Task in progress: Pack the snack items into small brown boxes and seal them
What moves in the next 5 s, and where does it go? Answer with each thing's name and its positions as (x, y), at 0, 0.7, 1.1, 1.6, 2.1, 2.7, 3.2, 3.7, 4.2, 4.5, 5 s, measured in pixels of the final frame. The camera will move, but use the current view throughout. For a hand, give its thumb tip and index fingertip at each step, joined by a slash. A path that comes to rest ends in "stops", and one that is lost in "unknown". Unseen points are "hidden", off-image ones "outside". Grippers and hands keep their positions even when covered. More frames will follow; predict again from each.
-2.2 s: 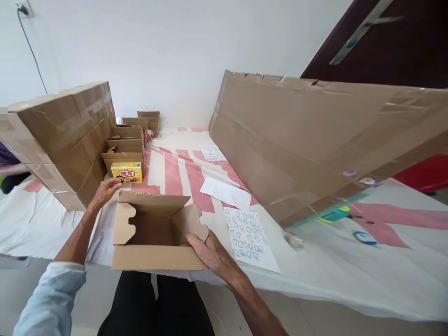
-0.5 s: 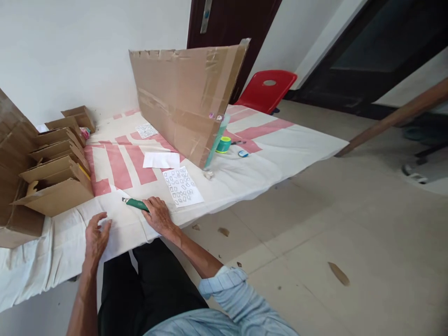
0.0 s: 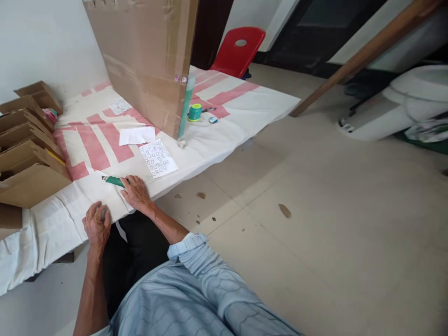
green utility knife: (116, 181) (120, 179) (117, 182) (119, 192) (121, 195) (106, 202) (103, 269) (98, 297) (83, 292) (94, 276) (99, 268)
left hand: (107, 210)/(108, 207) (115, 221)/(111, 211) (115, 228)/(110, 215) (108, 244)/(105, 231) (90, 248)/(86, 241) (87, 232)/(88, 228) (92, 245)/(97, 246) (87, 263)/(94, 263) (59, 278)/(77, 268) (90, 265)/(92, 266) (87, 258)/(92, 265)
right hand: (122, 191)/(119, 179) (123, 190)/(119, 180) (123, 192)/(120, 182) (128, 197)/(125, 189) (130, 200)/(128, 192) (116, 201)/(118, 201) (112, 246)/(111, 261) (101, 266)/(101, 280) (97, 282)/(102, 273) (103, 270)/(104, 260) (110, 262)/(108, 257)

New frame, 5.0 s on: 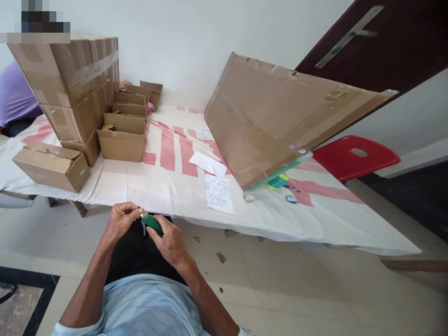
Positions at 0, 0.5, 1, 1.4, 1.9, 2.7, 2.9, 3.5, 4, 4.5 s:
taped small brown cardboard box: (53, 167) (53, 167) (53, 167) (53, 167) (53, 167) (53, 167) (53, 167) (53, 167) (90, 184) (138, 193)
green utility knife: (152, 223) (151, 221) (152, 219) (150, 222) (150, 221) (151, 222) (152, 220) (176, 187) (178, 185) (188, 191)
left hand: (145, 210)/(140, 218) (144, 206)/(138, 214) (145, 208)/(140, 214) (142, 206)/(137, 213) (143, 205)/(136, 213) (142, 205)/(136, 213) (136, 202)/(130, 212) (35, 166)/(13, 160) (74, 175)/(60, 172) (117, 199)/(108, 186)
right hand: (149, 227)/(148, 223) (149, 227)/(147, 220) (151, 225)/(148, 217) (150, 228)/(146, 219) (151, 228)/(145, 218) (152, 229)/(147, 218) (155, 225)/(150, 216) (176, 191)/(176, 186) (181, 185)/(180, 182) (165, 189)/(163, 179)

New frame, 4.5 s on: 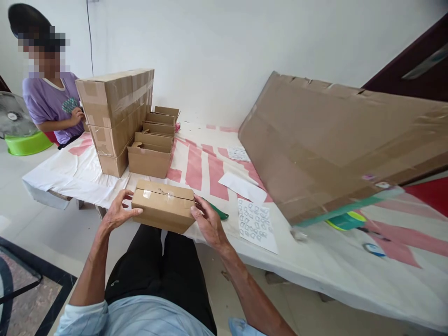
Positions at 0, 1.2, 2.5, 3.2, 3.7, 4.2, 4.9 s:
left hand: (141, 208)/(134, 195) (144, 224)/(137, 200) (144, 226)/(142, 206) (160, 226)/(153, 193) (156, 226)/(148, 190) (157, 224)/(148, 188) (173, 227)/(166, 184)
right hand: (191, 206)/(190, 195) (195, 211)/(192, 197) (198, 208)/(196, 197) (180, 223)/(182, 189) (187, 215)/(188, 191) (188, 215)/(188, 192) (165, 198)/(165, 199)

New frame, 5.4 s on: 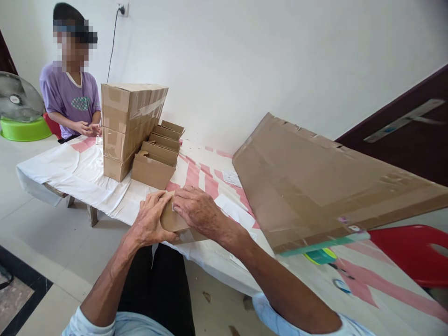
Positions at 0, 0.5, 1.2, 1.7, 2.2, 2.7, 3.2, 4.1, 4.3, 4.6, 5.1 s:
taped small brown cardboard box: (182, 218) (183, 214) (164, 207) (166, 207) (165, 206) (164, 206) (169, 211) (171, 218) stops
left hand: (178, 239)/(177, 194) (174, 236)/(172, 194) (152, 211)/(145, 179) (156, 213)/(147, 179) (154, 213)/(146, 179) (151, 213)/(146, 179) (152, 218)/(143, 184) (158, 236)/(149, 193) (159, 237)/(150, 194) (158, 240)/(152, 194) (159, 239)/(154, 196)
right hand: (175, 202)/(173, 210) (189, 191)/(188, 197) (277, 251)/(273, 254) (266, 257)/(259, 258) (260, 255)/(253, 257) (256, 252)/(250, 255) (254, 261)/(247, 263) (209, 225)/(204, 224) (198, 224)/(194, 223) (196, 224)/(192, 224) (197, 218)/(193, 216)

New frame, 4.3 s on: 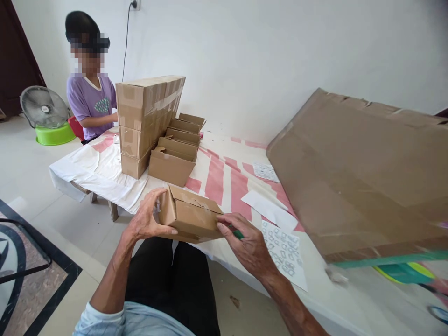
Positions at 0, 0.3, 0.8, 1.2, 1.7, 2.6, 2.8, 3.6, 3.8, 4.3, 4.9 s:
taped small brown cardboard box: (189, 215) (189, 215) (191, 215) (182, 217) (180, 218) (183, 217) (183, 217) (183, 219) (183, 219) (185, 217) (184, 211)
green utility knife: (237, 232) (237, 232) (237, 232) (237, 232) (237, 232) (231, 215) (238, 207) (186, 200) (184, 198) (197, 200) (229, 219)
left hand: (177, 234)/(167, 190) (176, 236)/(169, 190) (177, 235)/(170, 192) (165, 230)/(157, 197) (161, 226)/(155, 203) (162, 223)/(155, 204) (162, 224)/(155, 204) (162, 227)/(157, 205) (162, 227)/(157, 205) (163, 226)/(158, 205) (160, 222)/(160, 188)
right hand: (221, 222)/(216, 221) (218, 222)/(214, 222) (219, 215)/(214, 213) (211, 218)/(210, 216) (208, 221)/(208, 217) (237, 222)/(234, 223) (237, 212)/(233, 215) (187, 200)/(189, 204) (185, 199)/(190, 203) (193, 200)/(202, 205) (233, 223)/(229, 222)

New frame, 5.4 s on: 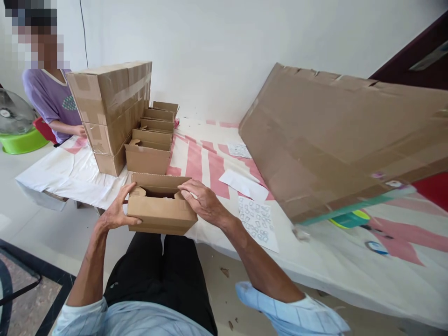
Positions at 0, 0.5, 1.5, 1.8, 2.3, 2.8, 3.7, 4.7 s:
taped small brown cardboard box: (161, 205) (161, 206) (161, 204) (162, 204) (163, 205) (163, 205) (164, 203) (163, 194)
left hand: (142, 221)/(137, 182) (146, 221)/(140, 183) (150, 216)/(141, 184) (150, 217)/(142, 185) (151, 217)/(142, 185) (151, 215)/(142, 185) (149, 213)/(143, 185) (170, 203)/(171, 186)
right hand: (181, 191)/(173, 193) (170, 199)/(167, 203) (174, 196)/(168, 201) (175, 199)/(169, 204) (179, 206)/(171, 208) (187, 205)/(181, 208) (211, 185)/(208, 191) (193, 195)/(188, 198)

